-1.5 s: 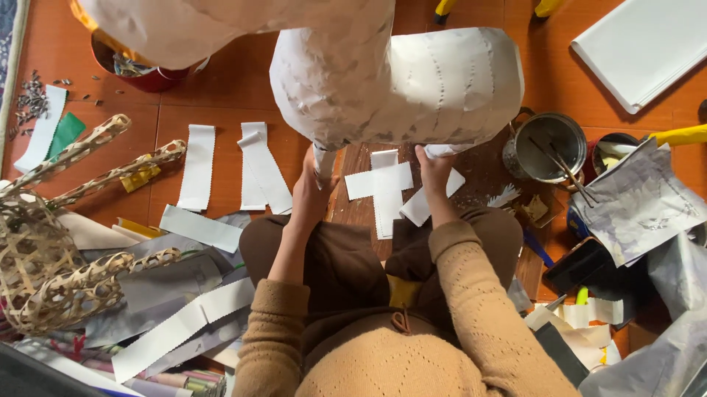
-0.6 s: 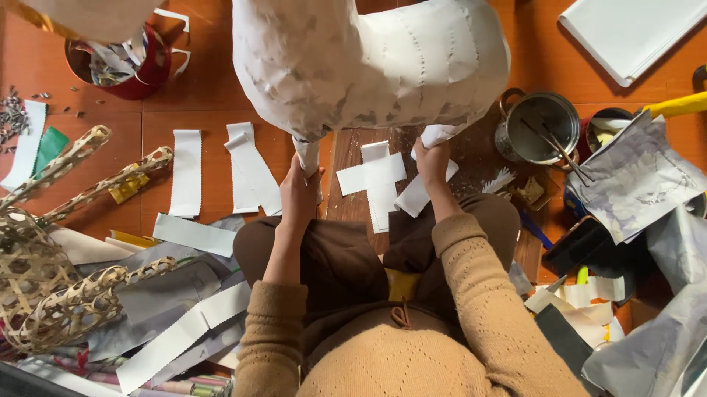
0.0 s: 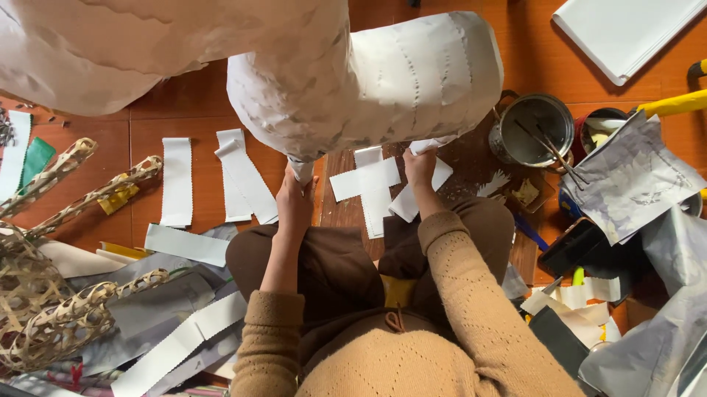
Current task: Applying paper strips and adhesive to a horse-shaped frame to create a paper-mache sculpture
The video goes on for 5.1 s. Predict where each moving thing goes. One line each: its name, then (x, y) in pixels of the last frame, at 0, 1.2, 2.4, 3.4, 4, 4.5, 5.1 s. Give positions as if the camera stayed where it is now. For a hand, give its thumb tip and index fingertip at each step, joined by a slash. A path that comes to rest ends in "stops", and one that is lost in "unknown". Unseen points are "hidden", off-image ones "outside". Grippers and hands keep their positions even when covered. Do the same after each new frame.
white paper-mache horse: (365, 86) (367, 70) (290, 120) stops
left hand: (317, 176)/(295, 158) (317, 189)/(303, 175) (258, 185)/(237, 172) (317, 208)/(330, 205) (360, 230)/(348, 210) (362, 229)/(339, 203) (266, 272)/(274, 254)
right hand: (409, 149)/(424, 143) (399, 147)/(411, 137) (325, 216)/(340, 201) (361, 220)/(361, 210) (375, 217)/(368, 222) (342, 175)/(370, 155) (390, 219)/(390, 214)

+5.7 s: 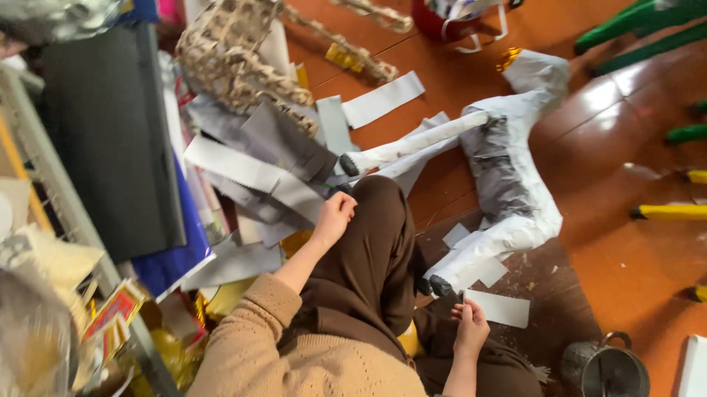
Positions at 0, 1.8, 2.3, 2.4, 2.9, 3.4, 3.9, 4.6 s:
bunch of white and purple paper scraps: hidden (464, 39) (459, 40) (458, 35) outside outside outside (664, 295)
left hand: (351, 200)/(353, 207) (451, 59)/(445, 17) (446, 48)/(433, 25) (450, 37)/(439, 23) outside outside outside (669, 318)/(673, 296)

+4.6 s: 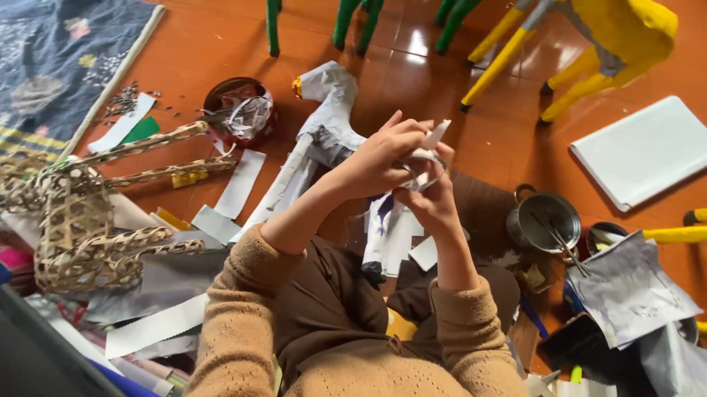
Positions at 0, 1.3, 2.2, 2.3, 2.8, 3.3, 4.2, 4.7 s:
white paper-mache horse: (345, 149) (345, 149) (345, 149) (345, 149) (345, 149) (345, 149) (345, 149) (363, 143)
bunch of white and purple paper scraps: (425, 160) (391, 184) (371, 181) (383, 191) (379, 199) (358, 192) (317, 225) (309, 225)
left hand: (429, 172)/(421, 158) (402, 210)/(403, 156) (392, 183)/(387, 151) (403, 206)/(401, 180) (389, 219)/(386, 200) (384, 198)/(381, 194) (333, 214)/(337, 219) (309, 204)/(321, 206)
right hand: (391, 189)/(403, 162) (372, 209)/(385, 157) (386, 221)/(388, 220) (398, 218)/(399, 217) (403, 211)/(393, 201) (367, 218)/(364, 214) (392, 259)/(380, 230) (379, 236)/(392, 209)

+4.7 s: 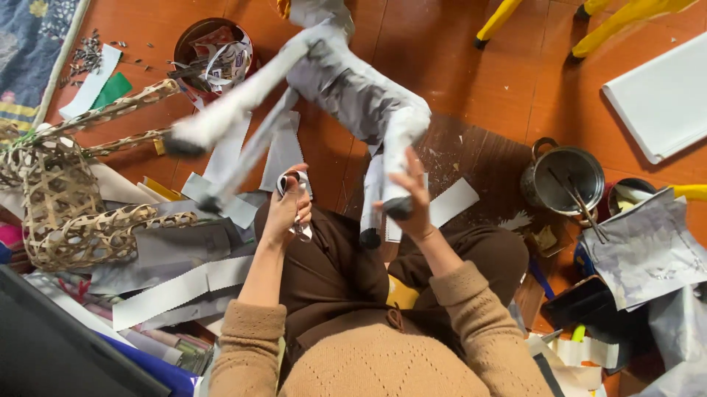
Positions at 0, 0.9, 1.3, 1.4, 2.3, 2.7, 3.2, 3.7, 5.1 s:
white paper-mache horse: (356, 94) (383, 126) (387, 127) (387, 128) (364, 127) (359, 128) (363, 120) (356, 123) (359, 116)
bunch of white and purple paper scraps: (295, 196) (409, 198) (406, 194) (406, 195) (405, 202) (399, 189) (404, 180) (405, 182) (411, 175)
left hand: (292, 173)/(307, 173) (416, 201)/(406, 190) (414, 202)/(401, 192) (410, 201)/(401, 192) (402, 189)/(395, 185) (400, 202)/(399, 185) (401, 189)/(401, 182) (399, 193)/(399, 180) (395, 170)/(415, 153)
right hand: (373, 205)/(387, 175) (466, 227)/(476, 207) (469, 230)/(477, 210) (468, 231)/(477, 210) (410, 212)/(402, 208) (404, 203)/(398, 205) (447, 190)/(464, 183) (407, 194)/(396, 195) (428, 204)/(429, 195)

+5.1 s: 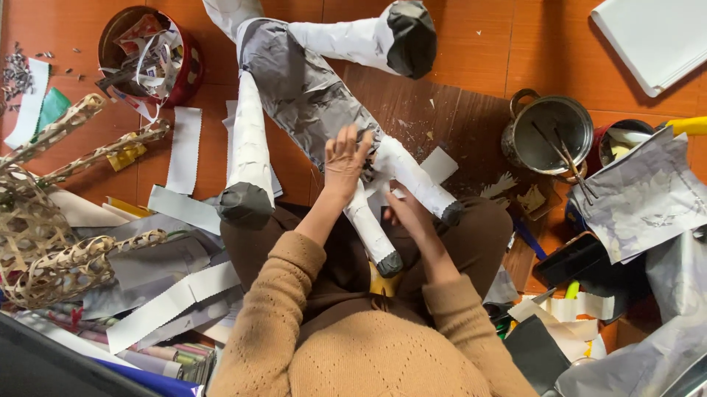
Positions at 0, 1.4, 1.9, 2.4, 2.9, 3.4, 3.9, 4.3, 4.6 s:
white paper-mache horse: (309, 97) (319, 100) (278, 63) (256, 73) stops
wooden glue stick: (572, 165) (572, 165) (572, 165) (572, 165) (577, 151) (506, 160) (443, 172) (373, 173) (371, 195)
white paper strip: hidden hidden (367, 186) (368, 180) (385, 181) (383, 180) (366, 178) (371, 184) (367, 180)
left hand: (351, 156)/(368, 136) (250, 126)/(236, 105) (249, 173)/(250, 159) (363, 208)/(361, 193) (358, 189)/(351, 186) (361, 190)/(353, 189) (363, 190)/(360, 182) (371, 199)/(371, 194) (368, 193)/(370, 194)
right hand: (386, 193)/(389, 179) (387, 189)/(409, 182) (325, 167)/(318, 153) (383, 192)/(375, 183) (577, 165)/(577, 166) (493, 171)/(501, 164) (452, 180)/(446, 175) (390, 200)/(382, 183) (385, 222)/(385, 205)

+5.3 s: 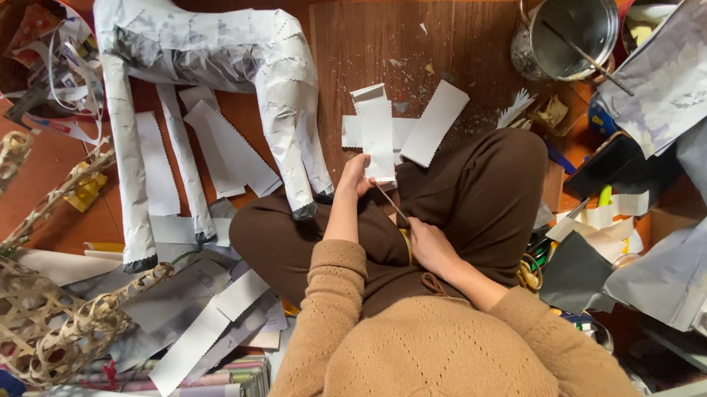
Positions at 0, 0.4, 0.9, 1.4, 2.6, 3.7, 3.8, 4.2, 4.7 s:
white paper-mache horse: (201, 50) (201, 50) (201, 50) (201, 50) (201, 50) (201, 50) (202, 41) outside outside
wooden glue stick: (392, 204) (394, 152) (403, 140) (412, 148) (585, 87) stops
white paper strip: (378, 146) (378, 148) (380, 146) (380, 147) (387, 150) (432, 206) (433, 212) (470, 271) (470, 311)
left hand: (373, 157)/(366, 158) (373, 159)/(371, 157) (375, 162)/(374, 158) (375, 159)/(373, 159) (374, 147)/(383, 150) (320, 177)/(266, 150) (304, 186)/(255, 147) (136, 161)/(49, 61) (389, 201)/(312, 147)
right hand: (416, 232)/(409, 219) (415, 179)/(407, 164) (421, 169)/(413, 154) (434, 174)/(423, 158) (404, 156)/(397, 148) (454, 178)/(454, 179) (462, 184)/(460, 185) (480, 246)/(472, 241) (480, 237)/(481, 237)

